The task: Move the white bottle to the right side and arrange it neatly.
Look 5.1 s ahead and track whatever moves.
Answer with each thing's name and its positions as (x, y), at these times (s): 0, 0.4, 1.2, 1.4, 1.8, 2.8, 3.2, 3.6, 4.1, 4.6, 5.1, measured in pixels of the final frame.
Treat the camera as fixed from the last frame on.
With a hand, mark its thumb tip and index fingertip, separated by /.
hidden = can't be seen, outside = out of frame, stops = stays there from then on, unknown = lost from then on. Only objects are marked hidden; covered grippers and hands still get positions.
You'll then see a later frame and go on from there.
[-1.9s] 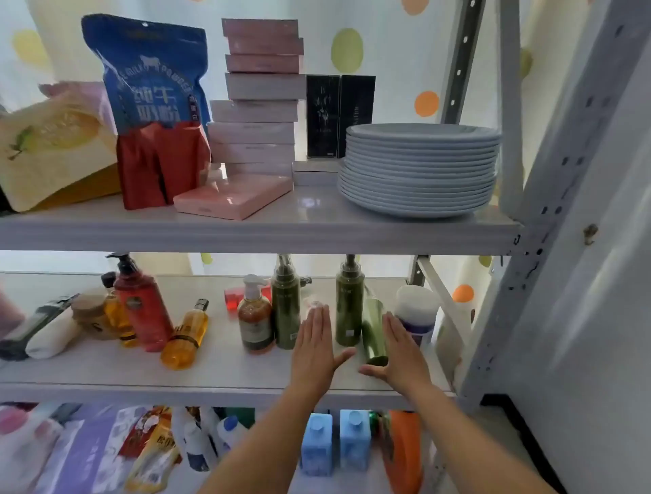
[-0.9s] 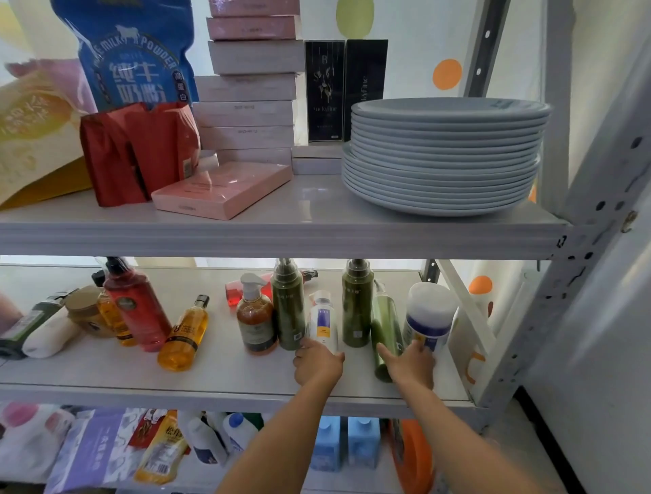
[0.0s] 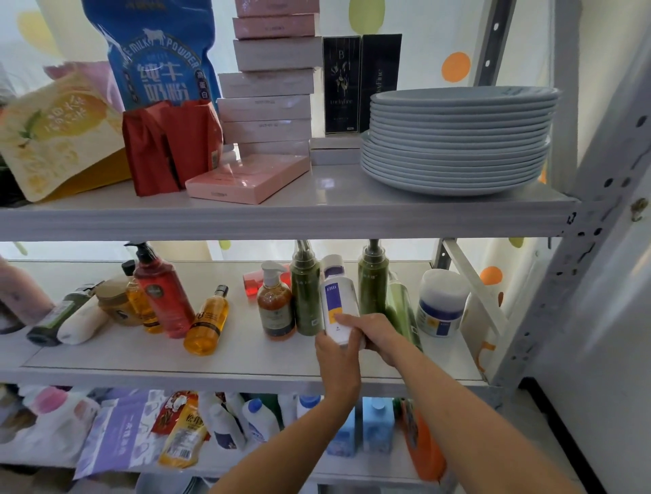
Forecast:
white bottle with blue and yellow label: (338, 303) (349, 324) (427, 332) (427, 326) (427, 325) (413, 322) (424, 329) (414, 326) (392, 318) (400, 324) (397, 322)
tall dark green pump bottle: (372, 284) (372, 284) (372, 284) (372, 284) (372, 286) (343, 289) (337, 289) stops
light green pump bottle: (403, 315) (403, 315) (403, 315) (403, 315) (403, 315) (403, 315) (396, 313) (385, 318) (366, 317) (371, 315) (371, 308)
left hand: (355, 321)/(333, 324) (332, 310)/(342, 318) (379, 314)/(348, 297) (391, 310)/(359, 289) (385, 316)/(365, 303) (353, 325)/(328, 319) (401, 323)/(382, 334) (387, 328)/(368, 334) (365, 328)/(349, 336) (378, 326)/(355, 337) (395, 348)/(391, 311)
right hand: (333, 318)/(343, 319) (348, 346)/(347, 341) (426, 347)/(421, 344) (426, 338)/(422, 337) (431, 327)/(424, 330) (420, 327)/(411, 325) (426, 334)/(421, 334) (415, 331)/(410, 330) (393, 321)/(387, 324) (396, 318)/(401, 329) (393, 318)/(413, 332)

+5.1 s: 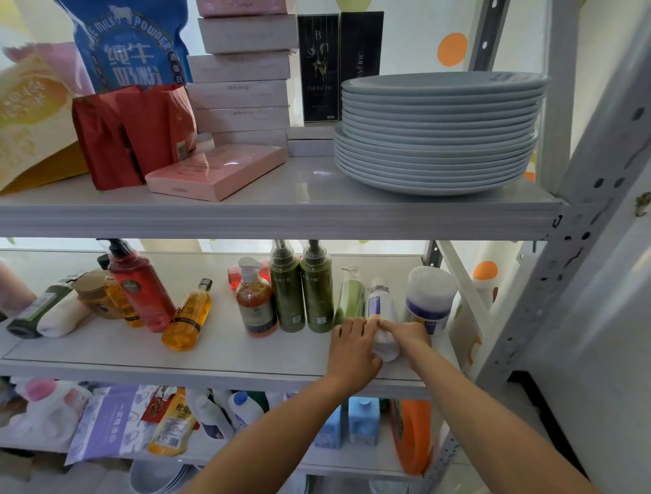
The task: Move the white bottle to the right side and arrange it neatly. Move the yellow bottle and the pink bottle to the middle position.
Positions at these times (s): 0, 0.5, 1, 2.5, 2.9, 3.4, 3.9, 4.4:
light green pump bottle: (351, 308) (351, 299) (342, 327) stops
left hand: (375, 348)/(373, 310) (382, 359)/(361, 302) (311, 389)/(292, 328) (197, 342)/(192, 284) (206, 337)/(198, 281) (208, 335)/(197, 282) (209, 334)/(198, 284) (207, 332)/(199, 287)
right hand: (375, 317)/(397, 330) (364, 344)/(388, 305) (292, 391)/(315, 317) (209, 327)/(219, 282) (209, 311)/(221, 275) (215, 294)/(227, 267) (217, 290)/(229, 267) (222, 291)/(235, 267)

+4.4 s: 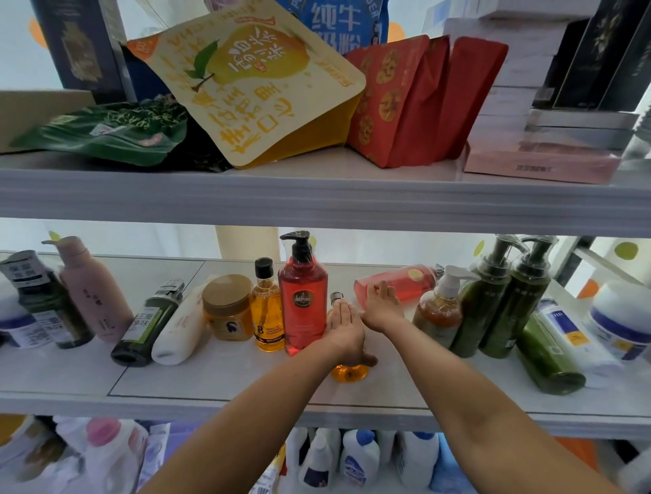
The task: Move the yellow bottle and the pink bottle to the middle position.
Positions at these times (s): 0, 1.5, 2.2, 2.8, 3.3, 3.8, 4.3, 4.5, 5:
translucent pink pump bottle: (397, 285) (394, 302) (385, 333) (398, 344) (404, 360) (406, 355) (380, 356) (362, 359) (356, 348)
left hand: (375, 357)/(348, 301) (348, 362)/(351, 307) (349, 365)/(358, 316) (373, 364)/(368, 369) (405, 386)/(393, 387) (412, 381)/(409, 378) (383, 394)/(386, 382) (367, 393)/(369, 379) (358, 376)/(360, 362)
right hand: (362, 307)/(370, 279) (372, 337)/(369, 321) (400, 386)/(380, 373) (385, 371)/(400, 370) (405, 399)/(403, 392) (411, 392)/(411, 390) (383, 403)/(379, 399) (372, 402)/(364, 398) (379, 376)/(362, 372)

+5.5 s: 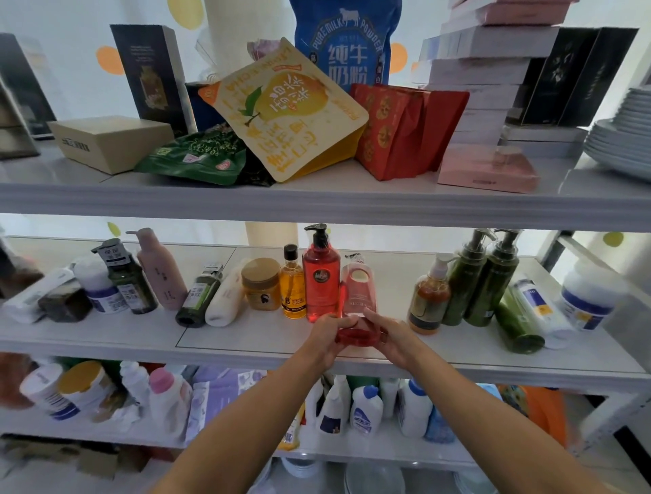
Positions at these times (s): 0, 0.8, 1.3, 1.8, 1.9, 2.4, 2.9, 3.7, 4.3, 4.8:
translucent pink pump bottle: (358, 301) (386, 290) (365, 285) (369, 281) (371, 279) (368, 289) (358, 296) (356, 304) stops
yellow bottle with black band: (358, 309) (358, 309) (358, 309) (358, 309) (358, 309) (358, 309) (358, 309) (358, 309) (388, 295) (396, 303)
left hand: (358, 320)/(362, 315) (384, 311)/(384, 310) (367, 301)/(366, 298) (370, 297)/(361, 297) (372, 295)/(363, 295) (368, 305)/(360, 304) (358, 309)/(355, 309) (356, 316)/(352, 316) (356, 338)/(342, 323) (370, 326)/(362, 311)
right hand: (362, 311)/(354, 315) (383, 306)/(383, 302) (366, 300)/(367, 298) (368, 297)/(367, 295) (369, 294)/(369, 292) (366, 304)/(368, 300) (358, 308)/(360, 303) (361, 315)/(361, 312) (381, 312)/(376, 310) (388, 311)/(407, 333)

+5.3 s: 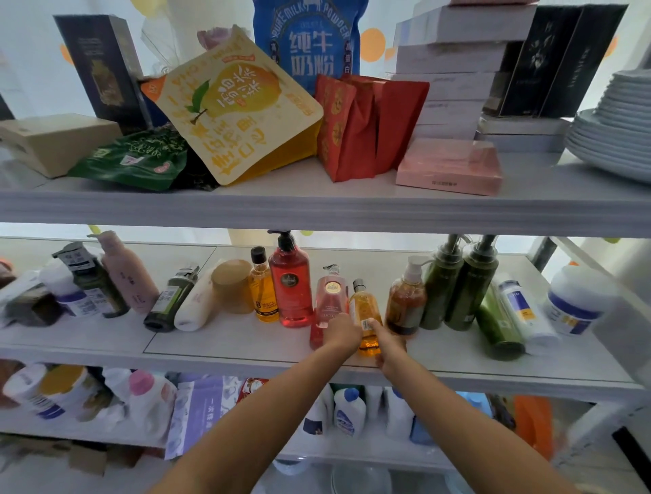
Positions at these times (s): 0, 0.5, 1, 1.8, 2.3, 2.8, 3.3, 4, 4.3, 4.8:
translucent pink pump bottle: (330, 308) (330, 308) (330, 308) (330, 308) (330, 308) (330, 308) (325, 306) (354, 309) (355, 319) (355, 319)
yellow bottle with black band: (365, 318) (379, 324) (384, 335) (187, 383) (142, 383) (190, 371) (217, 359) (228, 359) (230, 359) (226, 355)
left hand: (353, 326)/(353, 332) (369, 333)/(359, 339) (369, 353)/(360, 337) (303, 377)/(283, 365) (248, 371)/(240, 367) (254, 357)/(258, 365) (258, 353)/(258, 361) (263, 352)/(261, 360) (262, 349)/(259, 357) (255, 349)/(254, 359)
right hand: (361, 315)/(379, 334) (365, 326)/(373, 337) (364, 343)/(373, 341) (279, 383)/(303, 365) (241, 402)/(256, 361) (272, 378)/(277, 354) (311, 345)/(306, 315) (348, 346)/(342, 321) (302, 340)/(326, 308) (277, 316)/(302, 292)

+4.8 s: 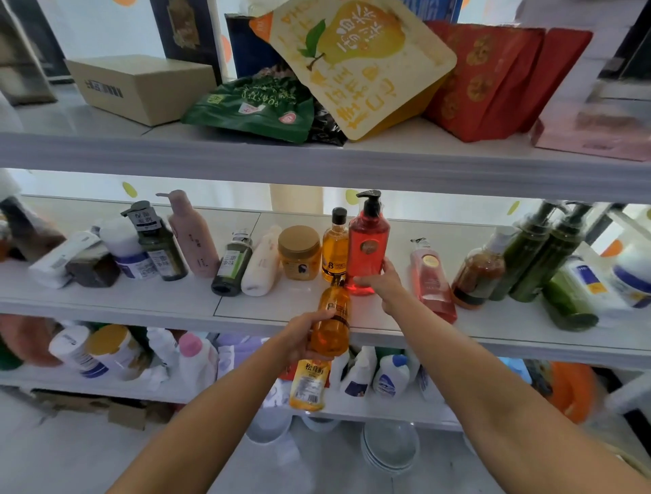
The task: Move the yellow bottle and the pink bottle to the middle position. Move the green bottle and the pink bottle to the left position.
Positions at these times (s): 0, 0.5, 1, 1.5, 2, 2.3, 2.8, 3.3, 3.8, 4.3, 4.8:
yellow bottle with black band: (332, 319) (335, 317) (365, 317) (371, 302) (366, 288) (362, 281) stops
red bottle with black pump: (367, 247) (373, 248) (405, 251) stops
left hand: (338, 314)/(331, 324) (342, 314)/(333, 321) (372, 312)/(361, 319) (379, 292)/(367, 304) (364, 284)/(356, 290) (358, 280)/(359, 288) (348, 288)/(358, 295) (259, 297)/(263, 297) (240, 283)/(232, 266) (216, 282)/(221, 272) (223, 275)/(222, 268)
right hand: (355, 282)/(374, 260) (367, 274)/(381, 261) (396, 271)/(401, 261) (388, 295)/(390, 291) (368, 312)/(377, 289) (365, 304)/(372, 278) (371, 296)/(375, 266) (309, 316)/(300, 290) (278, 305)/(287, 280) (259, 296)/(271, 280) (249, 289)/(277, 278)

